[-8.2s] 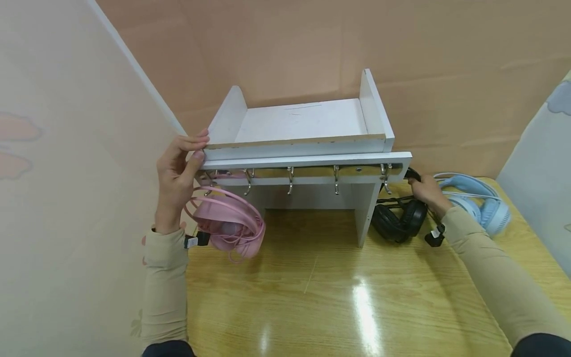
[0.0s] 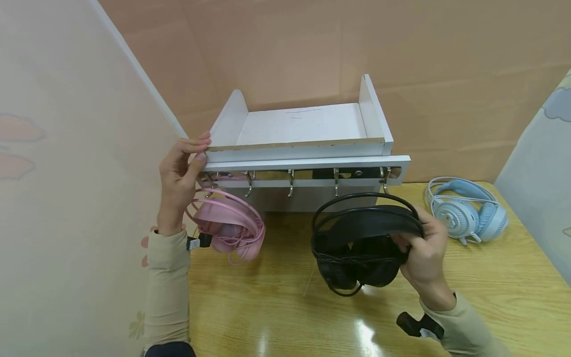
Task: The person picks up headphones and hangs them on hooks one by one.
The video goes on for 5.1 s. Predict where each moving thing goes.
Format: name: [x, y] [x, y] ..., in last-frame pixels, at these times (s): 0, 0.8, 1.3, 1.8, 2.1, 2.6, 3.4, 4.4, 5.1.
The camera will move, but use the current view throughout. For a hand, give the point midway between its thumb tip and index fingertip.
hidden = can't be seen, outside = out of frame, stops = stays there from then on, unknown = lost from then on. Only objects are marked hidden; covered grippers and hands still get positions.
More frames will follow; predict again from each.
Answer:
black headphones: [364, 244] [349, 240] [341, 241] [329, 241] [324, 240] [317, 239] [310, 240] [306, 239] [303, 233]
right hand: [403, 224] [386, 224] [376, 227] [364, 226] [353, 224] [343, 223] [335, 225] [329, 225] [324, 226]

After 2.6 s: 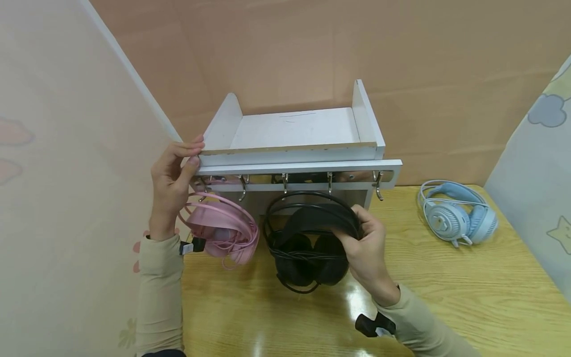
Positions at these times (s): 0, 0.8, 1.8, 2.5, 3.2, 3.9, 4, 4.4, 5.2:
black headphones: [310, 242] [304, 243] [300, 242] [297, 236] [293, 231] stops
right hand: [337, 226] [329, 228] [323, 228] [317, 229] [309, 231] [308, 226] [308, 226] [310, 225] [319, 230]

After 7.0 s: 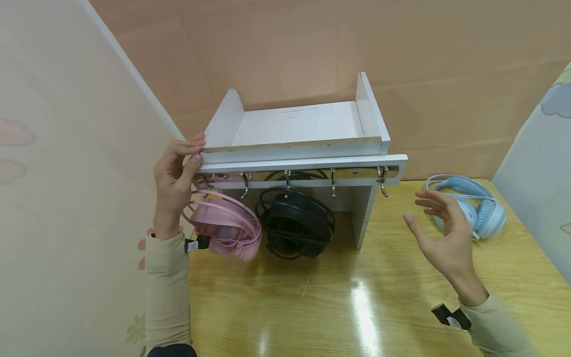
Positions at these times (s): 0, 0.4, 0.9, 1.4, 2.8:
right hand: [425, 206] [443, 191] [459, 179] [476, 169] [503, 165]

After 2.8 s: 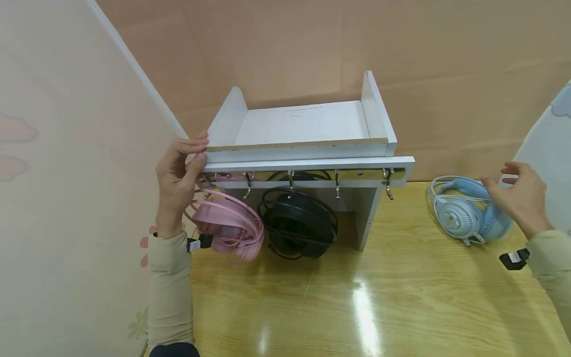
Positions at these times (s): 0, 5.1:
light blue headphones: [470, 209] [478, 217]
right hand: [511, 168] [517, 191]

